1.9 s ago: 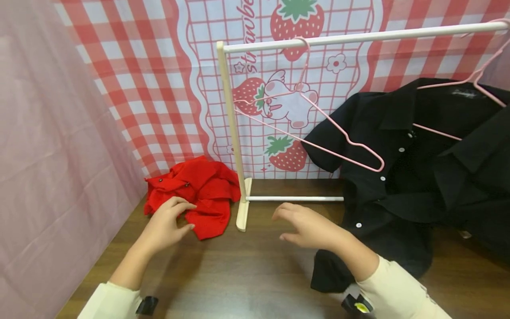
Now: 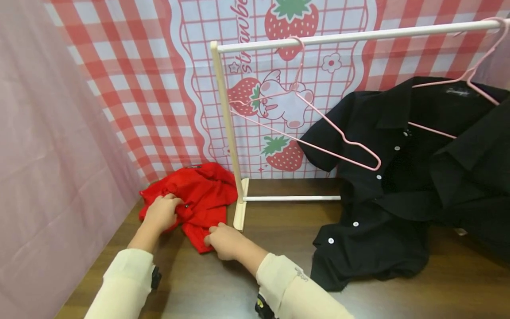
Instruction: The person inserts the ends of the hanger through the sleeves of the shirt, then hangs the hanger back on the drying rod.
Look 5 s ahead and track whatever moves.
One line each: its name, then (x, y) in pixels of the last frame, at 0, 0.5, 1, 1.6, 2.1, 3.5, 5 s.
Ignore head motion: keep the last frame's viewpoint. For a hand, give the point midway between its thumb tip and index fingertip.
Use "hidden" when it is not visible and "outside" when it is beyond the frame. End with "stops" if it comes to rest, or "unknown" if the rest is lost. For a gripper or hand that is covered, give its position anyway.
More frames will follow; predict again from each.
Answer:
red short-sleeved shirt: (194, 200) (192, 208) (193, 213) (195, 219) (194, 220) (189, 229) (201, 222)
left hand: (184, 208) (182, 222) (183, 230) (184, 236) (161, 220) (158, 245) (166, 225)
right hand: (219, 247) (220, 261) (224, 269) (228, 277) (223, 236) (211, 251) (240, 217)

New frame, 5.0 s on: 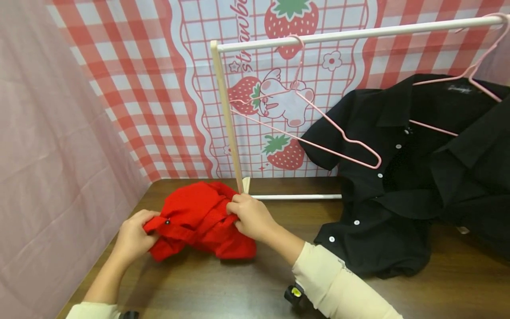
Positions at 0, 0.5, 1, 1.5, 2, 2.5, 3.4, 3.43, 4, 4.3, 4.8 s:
red short-sleeved shirt: (199, 220) (213, 219) (238, 221) (274, 218) (287, 225) (285, 233) (283, 233) (284, 233) (284, 232) (284, 230) (285, 221)
left hand: (167, 224) (172, 213) (190, 202) (224, 192) (234, 211) (230, 233) (216, 204) (217, 203) (226, 207) (221, 200) (211, 174)
right hand: (240, 216) (255, 200) (281, 192) (321, 182) (340, 222) (336, 252) (339, 206) (339, 205) (339, 201) (348, 192) (364, 179)

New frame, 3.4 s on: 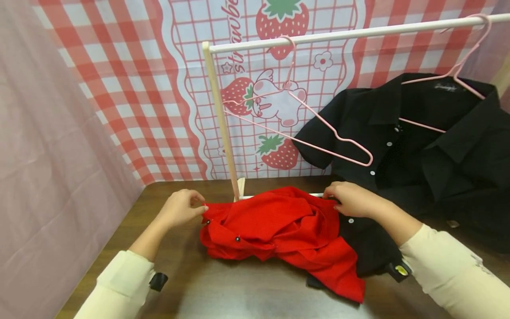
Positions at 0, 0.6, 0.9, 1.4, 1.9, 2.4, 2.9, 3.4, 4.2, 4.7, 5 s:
red short-sleeved shirt: (279, 232) (280, 231) (279, 229) (280, 220) (282, 226) (285, 231) (283, 228) stops
pink wire hanger: (287, 90) (287, 90) (287, 90) (287, 90) (287, 90) (287, 90) (287, 90) (287, 90) (287, 90) (298, 82) (313, 79)
left hand: (212, 205) (221, 208) (216, 201) (205, 175) (203, 191) (216, 217) (219, 204) (221, 198) (222, 188) stops
right hand: (333, 203) (333, 199) (341, 190) (356, 177) (363, 198) (350, 210) (348, 199) (345, 190) (326, 121) (337, 113) (355, 110)

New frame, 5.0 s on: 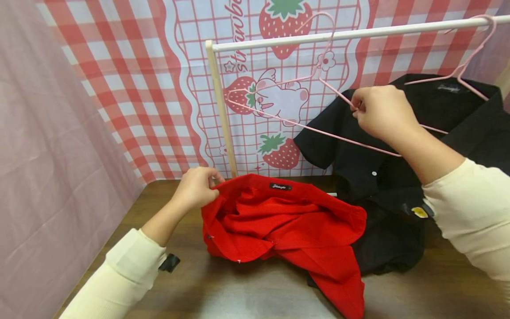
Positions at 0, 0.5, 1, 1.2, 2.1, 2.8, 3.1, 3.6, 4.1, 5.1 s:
red short-sleeved shirt: (285, 225) (286, 225) (285, 225) (285, 224) (283, 228) (274, 228) (270, 226) (270, 228) (270, 229) (270, 220)
pink wire hanger: (316, 79) (345, 93) (351, 127) (334, 154) (285, 181) (267, 173) (268, 171) (262, 174) (256, 174) (246, 165)
left hand: (224, 187) (224, 187) (224, 185) (224, 184) (237, 188) (258, 201) (256, 199) (251, 177) (244, 179) (235, 170)
right hand: (358, 111) (389, 124) (398, 155) (383, 175) (326, 212) (306, 209) (305, 205) (304, 201) (313, 191) (345, 182)

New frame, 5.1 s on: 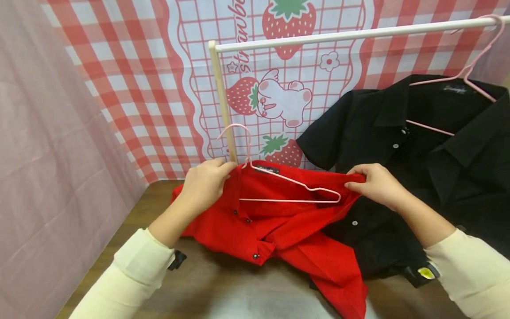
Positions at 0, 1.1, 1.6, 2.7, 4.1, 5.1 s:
red short-sleeved shirt: (273, 222) (273, 219) (277, 215) (279, 218) (283, 219) (313, 204)
pink wire hanger: (249, 166) (247, 156) (254, 147) (248, 153) (279, 155) (338, 126)
left hand: (238, 171) (234, 170) (241, 165) (238, 161) (250, 167) (229, 138)
right hand: (349, 184) (315, 194) (292, 192) (336, 165) (339, 168) (397, 150)

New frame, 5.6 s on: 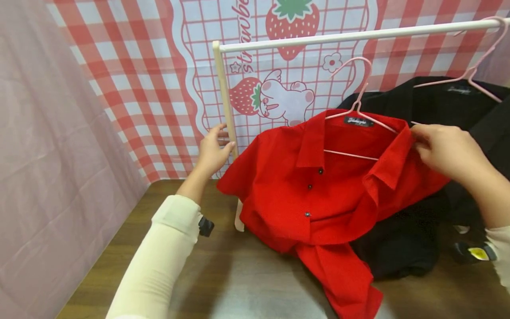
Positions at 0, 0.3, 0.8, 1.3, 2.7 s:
red short-sleeved shirt: (327, 195) (335, 182) (341, 160) (334, 160) (335, 176)
pink wire hanger: (355, 111) (359, 95) (360, 57) (347, 57) (339, 87)
right hand: (415, 139) (421, 125) (429, 92) (414, 86) (402, 122)

